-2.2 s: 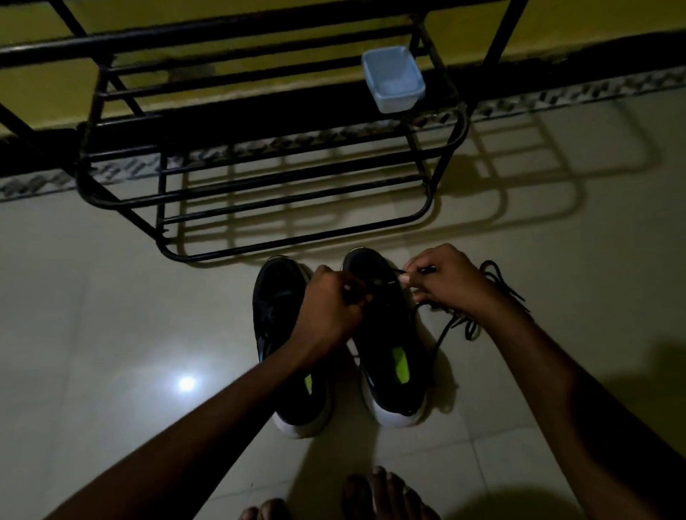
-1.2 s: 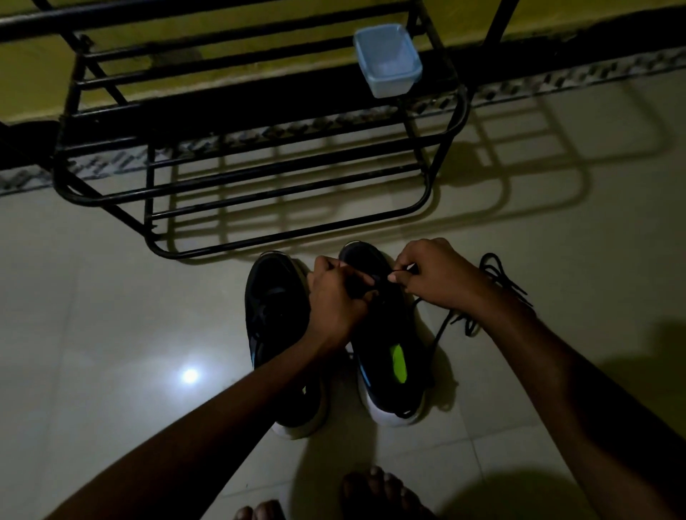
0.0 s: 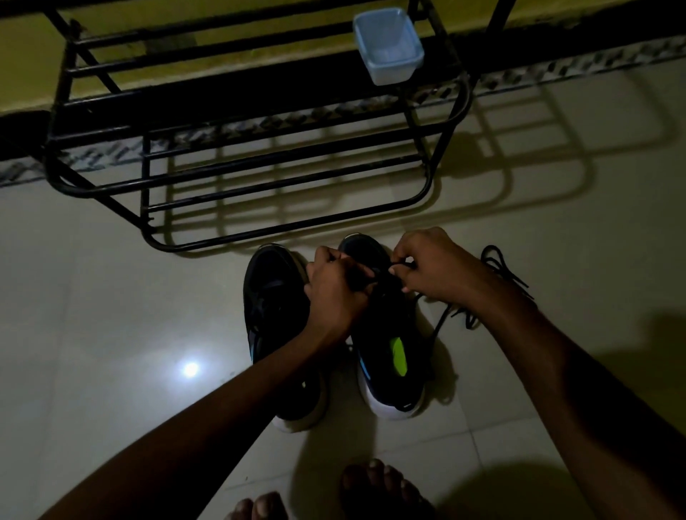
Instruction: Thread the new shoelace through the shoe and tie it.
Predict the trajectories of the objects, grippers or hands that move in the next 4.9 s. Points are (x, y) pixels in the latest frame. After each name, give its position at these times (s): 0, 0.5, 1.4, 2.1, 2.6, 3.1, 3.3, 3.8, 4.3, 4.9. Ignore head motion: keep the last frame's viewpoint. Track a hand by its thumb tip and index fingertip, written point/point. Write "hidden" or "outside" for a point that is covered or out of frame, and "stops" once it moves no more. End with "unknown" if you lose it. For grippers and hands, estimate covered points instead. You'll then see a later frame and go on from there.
black shoelace: (409, 289) (407, 290) (359, 285) (347, 298) (352, 344) (347, 369) (341, 366) (335, 242) (344, 245) (347, 320)
left hand: (374, 285)/(371, 274) (374, 282)/(374, 274) (310, 249)/(303, 248) (318, 313)/(298, 315) unknown
right hand: (392, 265)/(399, 273) (384, 271)/(385, 269) (372, 255)/(368, 264) (369, 258)/(367, 266) (367, 260)/(364, 265) (346, 264)/(347, 264) (322, 260)/(318, 269) (388, 239)/(383, 240) (358, 238)/(353, 236) (359, 276)/(355, 277)

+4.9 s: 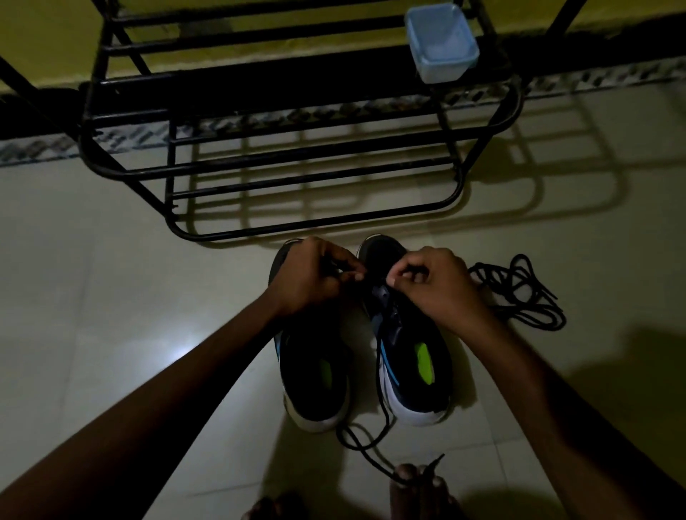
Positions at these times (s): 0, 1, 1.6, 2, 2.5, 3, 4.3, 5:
black shoelace: (377, 322) (379, 329) (378, 330) (378, 326) (378, 329) (380, 327) (376, 327) (405, 249)
left hand: (358, 276)/(364, 271) (362, 276)/(367, 274) (367, 282)/(374, 280) (372, 283)/(375, 281) (375, 283)/(370, 272) (378, 294)/(390, 258) (379, 295)/(390, 262) (383, 258)/(384, 248)
right hand: (391, 278)/(388, 278) (392, 280)/(386, 283) (392, 280)/(385, 282) (391, 291)/(386, 283) (390, 289)/(389, 290) (404, 281)/(403, 277) (414, 295)/(410, 261) (426, 252)/(432, 259)

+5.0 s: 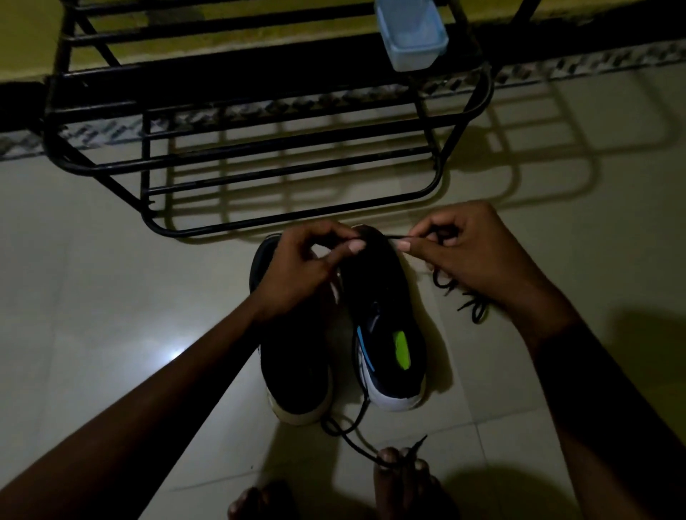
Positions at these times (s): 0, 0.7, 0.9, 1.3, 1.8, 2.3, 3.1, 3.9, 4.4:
black shoelace: (381, 238) (367, 271) (359, 265) (354, 315) (352, 312) (391, 291) (399, 244) (371, 266) (373, 266)
left hand: (360, 247)/(360, 237) (361, 287)/(358, 243) (342, 260)/(343, 261) (340, 256)/(343, 249) (354, 266)/(351, 263) (352, 271)/(355, 266) (352, 273)/(353, 268) (349, 267)/(353, 262) (345, 268)/(352, 262)
right hand: (400, 240)/(406, 247) (387, 258)/(389, 273) (380, 255)/(378, 266) (390, 314)/(349, 307) (368, 300)/(366, 301) (410, 294)/(401, 283) (442, 243)/(440, 236) (394, 272)/(390, 271) (400, 273)/(395, 268)

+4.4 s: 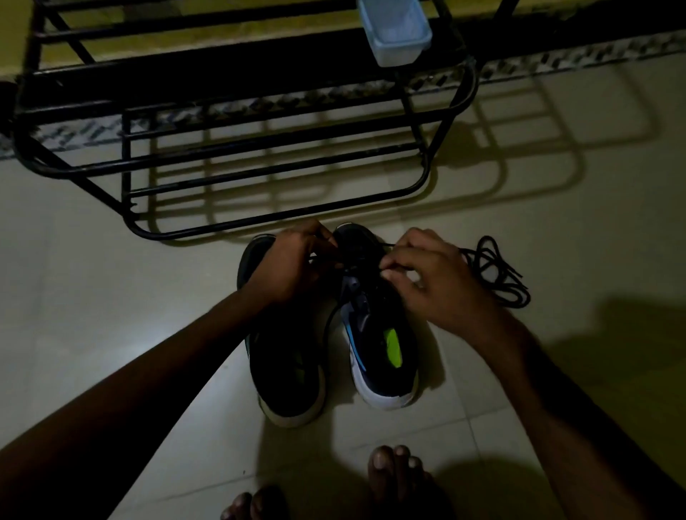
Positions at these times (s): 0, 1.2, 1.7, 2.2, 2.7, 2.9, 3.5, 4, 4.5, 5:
black shoelace: (362, 265) (353, 265) (361, 247) (399, 254) (442, 143) (517, 88) outside outside (400, 217) (350, 251)
black sneaker with green insole: (376, 317) (373, 316) (372, 316) (400, 345) stops
left hand: (334, 267)/(341, 261) (336, 264)/(342, 255) (332, 239)/(337, 231) (309, 205)/(316, 206) (346, 52)/(344, 65) (367, 54)/(359, 56) (360, 12)/(357, 60) (376, 4)/(373, 46) (352, 130)/(350, 160) (316, 253)/(317, 248)
right hand: (389, 271)/(384, 266) (376, 274)/(367, 267) (388, 279)/(380, 278) (401, 213)/(403, 206) outside unknown

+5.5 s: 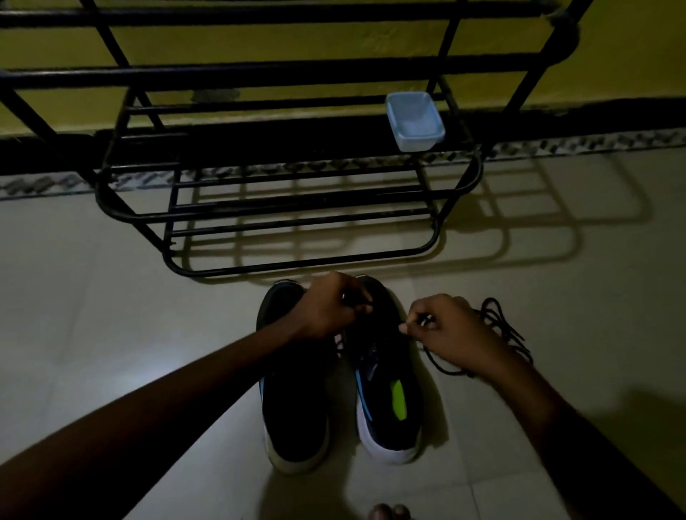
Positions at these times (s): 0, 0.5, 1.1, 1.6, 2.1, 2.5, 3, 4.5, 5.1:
black shoelace: (397, 327) (384, 334) (385, 334) (376, 325) (384, 331) (384, 330) (380, 333) (511, 183) (481, 160)
black sneaker with green insole: (382, 371) (388, 371) (386, 369) (388, 367) (387, 370) (386, 371) (381, 376) (448, 511) (448, 511)
left hand: (365, 308)/(368, 302) (367, 301)/(371, 302) (397, 323)/(383, 306) (360, 277)/(369, 288) (366, 349)/(358, 340) (360, 330)/(357, 326) (350, 331)/(361, 308) outside outside
right hand: (400, 326)/(412, 338) (386, 355)/(383, 354) (385, 354)/(383, 352) (386, 354)/(380, 353) (389, 355)/(381, 357) (389, 353)/(383, 342) (384, 364)/(380, 353) outside outside

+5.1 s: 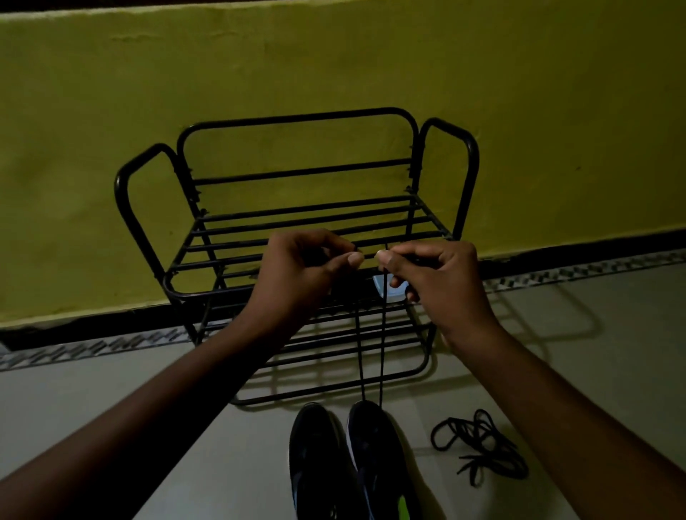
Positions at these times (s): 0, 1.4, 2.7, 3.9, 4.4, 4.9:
black shoelace: (383, 327) (386, 432) (383, 395) (373, 395) (371, 408) (372, 438)
left hand: (359, 255)/(356, 257) (379, 464)/(378, 437) (374, 401)/(377, 400) (372, 403)/(364, 384) (357, 407)/(360, 405) (356, 439)/(363, 431)
right hand: (383, 252)/(384, 254) (397, 432)/(397, 430) (397, 391)/(399, 385) (379, 391)/(382, 386) (385, 405)/(382, 396) (381, 446)/(378, 432)

